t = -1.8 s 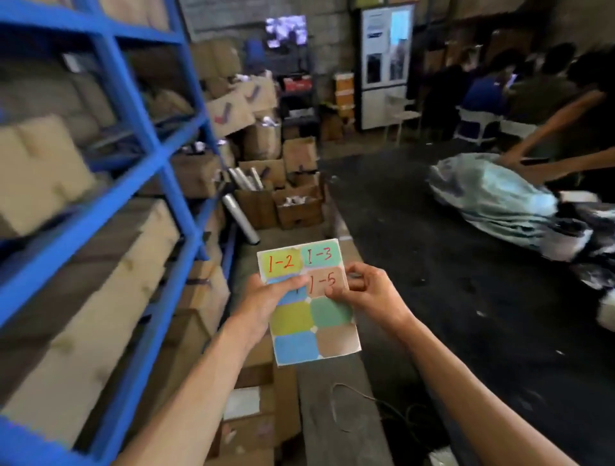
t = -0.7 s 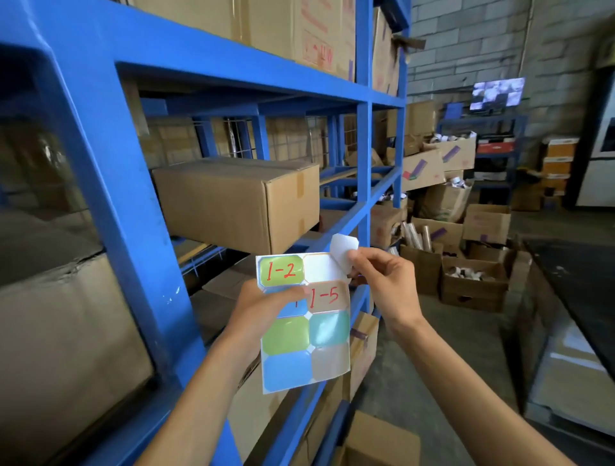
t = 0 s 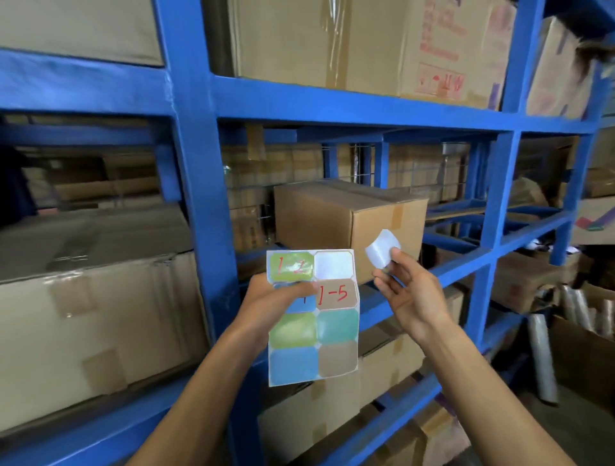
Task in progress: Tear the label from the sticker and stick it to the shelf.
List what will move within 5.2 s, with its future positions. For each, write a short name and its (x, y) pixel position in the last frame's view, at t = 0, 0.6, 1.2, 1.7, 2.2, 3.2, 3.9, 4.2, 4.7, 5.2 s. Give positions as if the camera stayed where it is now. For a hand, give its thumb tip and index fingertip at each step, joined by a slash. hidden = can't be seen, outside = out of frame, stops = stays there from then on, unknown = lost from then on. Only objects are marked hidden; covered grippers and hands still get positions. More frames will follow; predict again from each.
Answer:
multicolored sticker sheet: (313, 317) (261, 256) (245, 239) (248, 238) (250, 237) (251, 236) (237, 247) (236, 248) (234, 253) (254, 273)
teal 1-3 label: (382, 249) (318, 143) (271, 99) stops
brown 1-5 label: (336, 293) (282, 230) (268, 213) (271, 214) (272, 213) (273, 210) (261, 218) (260, 219) (259, 227) (275, 245)
blue 1-4 label: (297, 301) (242, 236) (226, 219) (231, 218) (232, 218) (231, 217) (217, 226) (216, 227) (215, 235) (232, 261)
green 1-2 label: (292, 267) (235, 202) (219, 184) (224, 184) (224, 183) (223, 181) (207, 190) (206, 190) (205, 199) (218, 227)
left hand: (318, 285)/(313, 277) (262, 223)/(259, 213) (245, 207)/(240, 197) (250, 207)/(242, 198) (250, 207)/(243, 198) (251, 204)/(243, 195) (239, 213)/(231, 203) (238, 213)/(230, 203) (236, 222)/(230, 211) (252, 244)/(250, 235)
right hand: (389, 252)/(388, 260) (320, 154)/(327, 140) (278, 120)/(278, 105) (275, 119)/(275, 104) (271, 117)/(273, 104) (269, 128)/(266, 112) (279, 154)/(268, 116) (262, 132)/(258, 85) (275, 131)/(269, 102) (280, 249)/(281, 221)

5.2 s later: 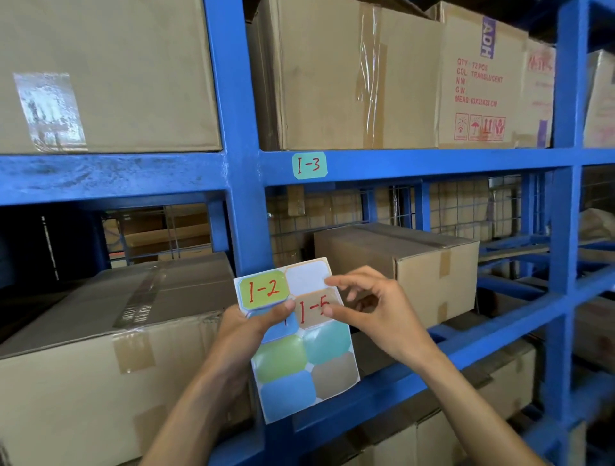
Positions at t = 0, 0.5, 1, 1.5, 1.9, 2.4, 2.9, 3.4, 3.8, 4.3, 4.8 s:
multicolored sticker sheet: (299, 336) (317, 371) (319, 411) (308, 435) outside outside outside outside outside outside outside
brown 1-5 label: (319, 306) (335, 338) (339, 379) (354, 401) (365, 417) (339, 424) stops
blue 1-4 label: (277, 324) (295, 353) (298, 389) (291, 416) (283, 459) outside outside outside outside (271, 464) (266, 462)
green 1-2 label: (264, 289) (284, 317) (290, 350) (284, 379) (275, 422) (252, 436) (254, 434) (257, 432) (262, 429) (265, 426) (261, 423)
left hand: (296, 308)/(294, 294) (315, 336)/(312, 328) (316, 371)/(312, 362) (307, 399)/(301, 394) (300, 444)/(295, 436) (273, 448)/(272, 451) (273, 445)/(273, 447) (277, 441)/(275, 444) (281, 440)/(279, 443) (285, 437)/(282, 440) (280, 437)/(277, 438)
right hand: (324, 311)/(324, 281) (343, 334)/(344, 327) (349, 374)/(350, 368) (363, 401)/(369, 389) (369, 418)/(372, 406) (343, 426)/(347, 415) (344, 425)/(346, 415) (342, 422)/(345, 413) (341, 420)/(345, 414) (349, 409)/(362, 409) (349, 429)/(362, 418)

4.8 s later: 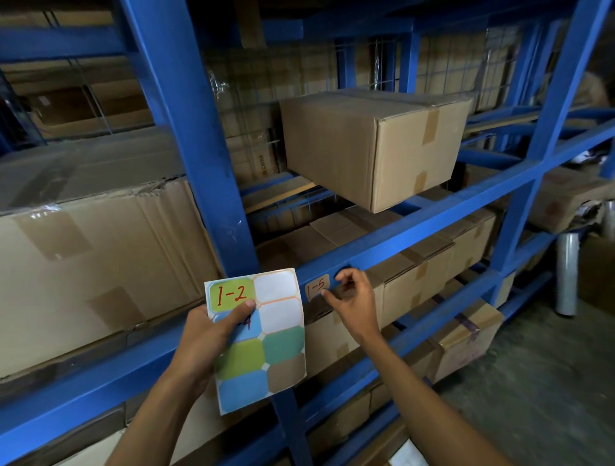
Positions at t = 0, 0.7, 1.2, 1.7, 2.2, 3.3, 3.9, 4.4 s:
multicolored sticker sheet: (258, 339) (256, 345) (260, 361) (274, 379) (155, 426) outside outside outside
blue 1-4 label: (241, 325) (239, 331) (244, 347) (268, 364) (156, 413) outside outside outside
green 1-2 label: (233, 294) (231, 299) (231, 316) (239, 335) (126, 383) outside outside outside
left hand: (253, 303)/(252, 305) (252, 308)/(251, 312) (248, 322)/(253, 325) (252, 340)/(265, 335) (141, 383)/(159, 385) outside outside outside
right hand: (323, 292)/(336, 281) (305, 286)/(336, 276) (314, 288)/(321, 284) (265, 363)/(276, 323) (153, 407)/(176, 379) outside outside outside

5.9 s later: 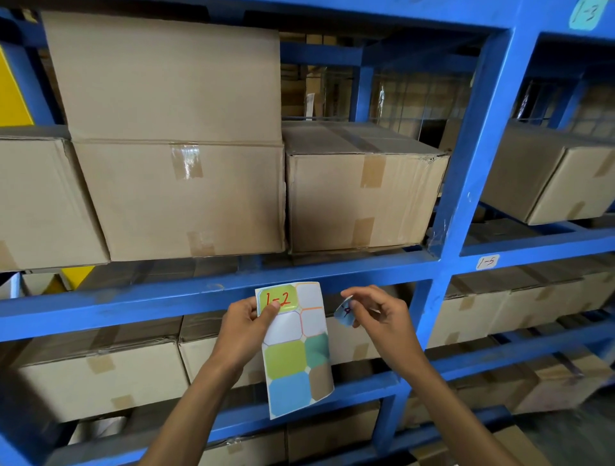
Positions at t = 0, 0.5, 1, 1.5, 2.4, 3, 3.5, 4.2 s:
multicolored sticker sheet: (296, 346) (300, 352) (284, 352) (274, 356) (275, 348) (273, 351) (271, 351) (262, 351)
blue 1-4 label: (345, 310) (350, 297) (324, 293) (313, 290) stops
green 1-2 label: (279, 300) (283, 307) (269, 314) (257, 322) (260, 316) (257, 315) (254, 314) (244, 318)
left hand: (276, 300)/(284, 303) (280, 307)/(288, 313) (267, 313)/(275, 316) (255, 322)/(264, 324) (259, 314)/(267, 316) (254, 314)/(263, 316) (253, 312)/(261, 317) (241, 316)/(252, 319)
right hand: (351, 302)/(341, 294) (349, 296)/(353, 275) (326, 294)/(333, 278) (313, 290)/(324, 280) (312, 287)/(321, 280) (313, 282)/(329, 281) (325, 285)/(334, 284) (300, 287)/(335, 284)

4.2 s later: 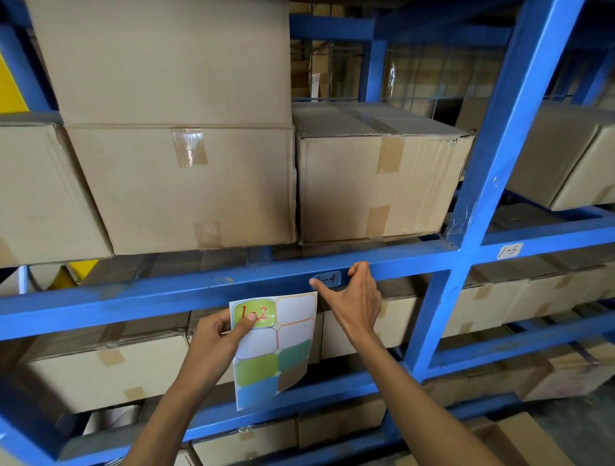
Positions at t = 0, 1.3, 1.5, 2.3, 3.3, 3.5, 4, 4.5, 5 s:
multicolored sticker sheet: (275, 349) (310, 355) (316, 340) (330, 329) (283, 190) (273, 161) (256, 128) stops
green 1-2 label: (255, 314) (300, 307) (308, 300) (318, 287) (329, 16) outside outside stops
left hand: (252, 313)/(263, 315) (286, 305)/(305, 302) (297, 300)/(317, 300) (307, 298)/(323, 287) (267, 134)/(270, 130) (260, 99)/(263, 94) (245, 64)/(248, 62) stops
right hand: (312, 280)/(349, 276) (308, 316)/(320, 286) (312, 307)/(325, 286) (327, 286)/(331, 277) (335, 24)/(340, 23) outside outside outside outside

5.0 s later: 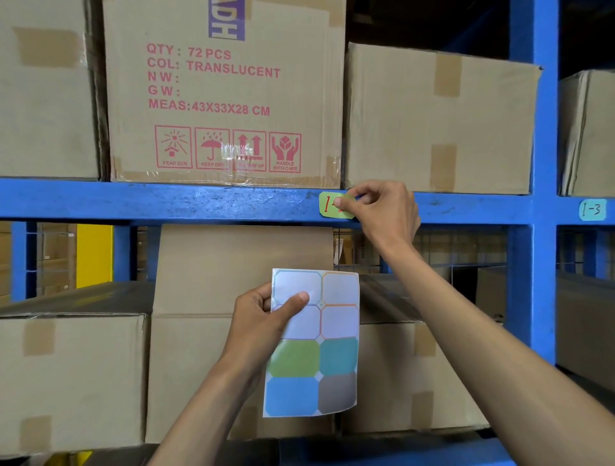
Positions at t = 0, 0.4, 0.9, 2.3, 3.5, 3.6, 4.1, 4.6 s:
multicolored sticker sheet: (314, 342) (312, 346) (317, 348) (317, 370) (553, 455) outside hidden hidden
green 1-2 label: (337, 205) (337, 204) (337, 205) (336, 205) (352, 209) (352, 209) hidden hidden
left hand: (306, 294)/(309, 289) (303, 297)/(306, 291) (309, 298)/(311, 293) (307, 319)/(310, 315) (514, 447)/(497, 415) outside/(557, 453) unknown
right hand: (336, 194)/(349, 197) (338, 194)/(366, 185) (352, 213)/(368, 199) (320, 191)/(362, 197) (605, 429)/(598, 419) outside unknown

